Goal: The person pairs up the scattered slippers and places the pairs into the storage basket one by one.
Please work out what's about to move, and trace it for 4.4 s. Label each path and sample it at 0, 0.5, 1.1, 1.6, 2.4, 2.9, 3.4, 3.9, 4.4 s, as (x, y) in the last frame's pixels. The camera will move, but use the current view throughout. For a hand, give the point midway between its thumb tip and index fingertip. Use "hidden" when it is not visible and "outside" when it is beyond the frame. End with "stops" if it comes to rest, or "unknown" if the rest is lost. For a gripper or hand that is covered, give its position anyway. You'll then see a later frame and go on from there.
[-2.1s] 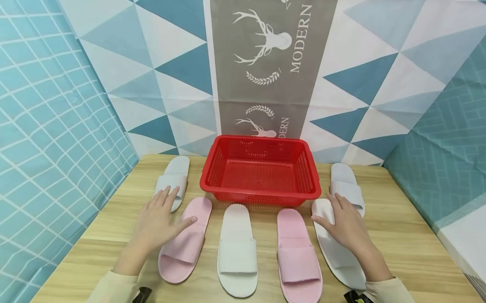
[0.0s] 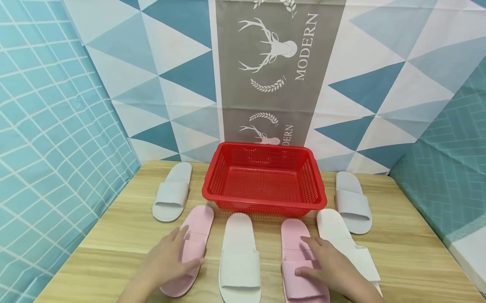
pink slipper: (303, 266) (303, 266) (303, 266) (300, 263) (297, 264) (295, 264) stops
left hand: (190, 246) (189, 250) (187, 253) (184, 252) (179, 251) stops
right hand: (294, 258) (291, 278) (293, 286) (294, 283) (290, 274) (290, 271) (294, 272) (295, 271) (298, 272)

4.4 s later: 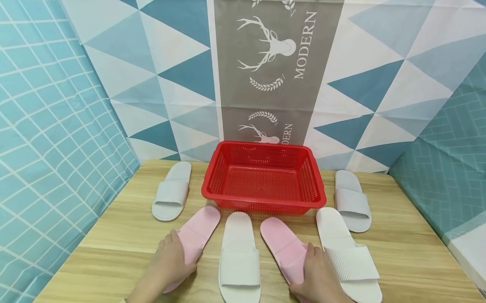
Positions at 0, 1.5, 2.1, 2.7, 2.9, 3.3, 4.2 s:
pink slipper: (190, 248) (186, 246) (188, 245) (188, 244) (189, 244) (191, 242) (193, 238)
pink slipper: (293, 259) (295, 253) (297, 250) (296, 246) (297, 246) stops
left hand: (177, 251) (174, 251) (175, 249) (176, 247) (177, 247) (179, 246) (181, 241)
right hand: (298, 270) (299, 263) (300, 259) (297, 255) (298, 253) (300, 251) (302, 251)

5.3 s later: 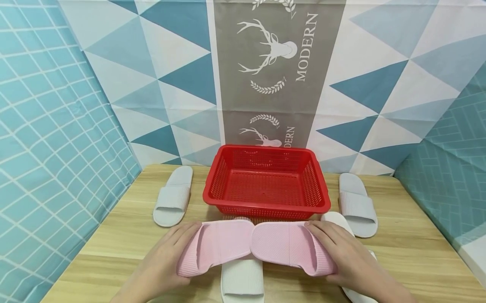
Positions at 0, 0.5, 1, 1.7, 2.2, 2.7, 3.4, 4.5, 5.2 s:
pink slipper: (203, 247) (206, 249) (209, 251) (210, 250) stops
pink slipper: (304, 247) (302, 249) (302, 252) (303, 251) (302, 248) (299, 247) (298, 249) (295, 251) (293, 250)
left hand: (190, 252) (194, 254) (195, 256) (198, 254) (200, 251) (200, 251) (203, 251) stops
right hand: (310, 252) (310, 254) (309, 258) (310, 256) (308, 252) (306, 253) (305, 254) (301, 257) (300, 256)

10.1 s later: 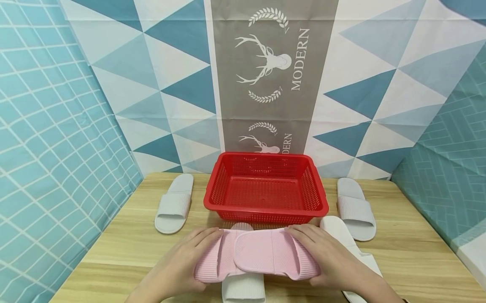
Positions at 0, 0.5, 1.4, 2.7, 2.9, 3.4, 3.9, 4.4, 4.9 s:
pink slipper: (220, 254) (221, 256) (222, 258) (224, 260) (223, 261) (223, 262) (224, 263) (225, 262) (229, 259)
pink slipper: (286, 252) (285, 254) (284, 256) (280, 257) (278, 258) (276, 260) (275, 261) (274, 259) (273, 257)
left hand: (211, 259) (212, 261) (212, 263) (214, 265) (216, 265) (220, 267) (219, 268) (221, 266) (224, 262)
right hand: (293, 259) (292, 259) (291, 261) (286, 263) (285, 263) (283, 265) (281, 265) (279, 265) (276, 263)

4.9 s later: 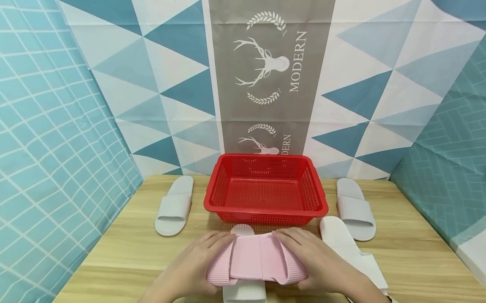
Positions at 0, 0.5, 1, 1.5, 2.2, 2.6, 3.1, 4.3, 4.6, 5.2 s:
pink slipper: (229, 260) (229, 259) (232, 260) (234, 262) (237, 263) (239, 262) (241, 262) (237, 265) stops
pink slipper: (273, 258) (271, 256) (269, 258) (267, 260) (263, 262) (260, 262) stops
left hand: (224, 263) (224, 263) (228, 265) (231, 266) (232, 266) (233, 266) (234, 264) (233, 269) stops
right hand: (276, 264) (272, 263) (269, 265) (269, 267) (265, 268) (264, 268) (259, 268) (272, 257) (279, 249) (282, 248)

